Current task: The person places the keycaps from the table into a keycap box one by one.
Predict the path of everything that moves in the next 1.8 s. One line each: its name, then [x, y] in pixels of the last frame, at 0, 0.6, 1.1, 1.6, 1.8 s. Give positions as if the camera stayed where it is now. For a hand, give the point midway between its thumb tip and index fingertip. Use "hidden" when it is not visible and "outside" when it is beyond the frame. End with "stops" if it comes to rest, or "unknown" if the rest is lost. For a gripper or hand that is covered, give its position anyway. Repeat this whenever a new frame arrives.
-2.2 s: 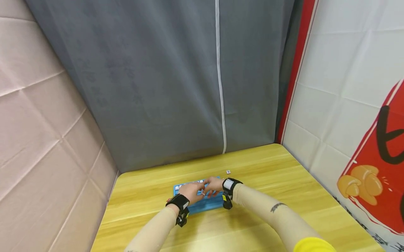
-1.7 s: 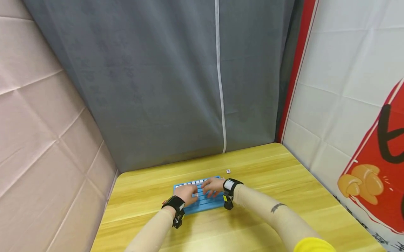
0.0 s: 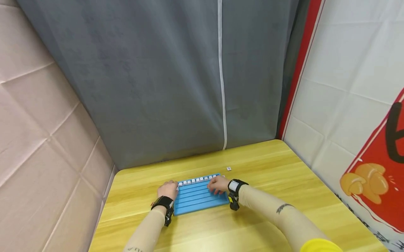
left hand: [176, 191] [176, 191] [176, 191] [185, 208] [184, 214]
right hand: [208, 190] [211, 190] [212, 189] [229, 170] [234, 170]

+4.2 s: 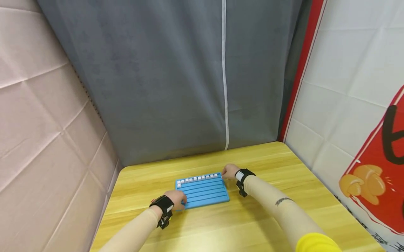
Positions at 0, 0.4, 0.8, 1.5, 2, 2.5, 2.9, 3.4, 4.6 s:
small white keycap: hidden [215, 179] [207, 180] [206, 182] [205, 184] [202, 186] [187, 185] [183, 184] [183, 185]
left hand: [184, 208] [194, 196] [203, 183] [207, 186] [204, 187] [202, 188] [188, 187] [183, 187] [183, 187]
right hand: [222, 179] [214, 179] [206, 180] [205, 188] [204, 189] [204, 190] [211, 187] [225, 189] [227, 193]

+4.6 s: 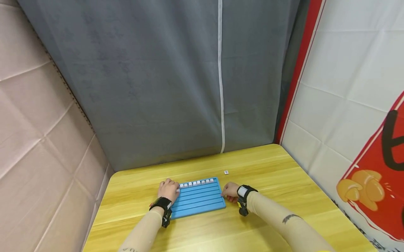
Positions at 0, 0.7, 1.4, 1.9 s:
left hand: [178, 192] [177, 193] [193, 211] [189, 213]

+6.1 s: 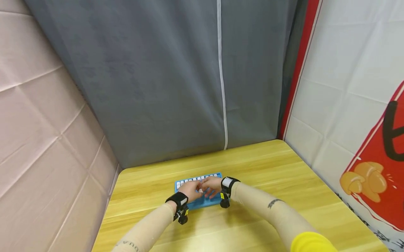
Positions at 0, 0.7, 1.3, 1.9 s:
small white keycap: [200, 190] [185, 184] stops
left hand: [201, 193] [185, 187] stops
right hand: [200, 189] [209, 191] stops

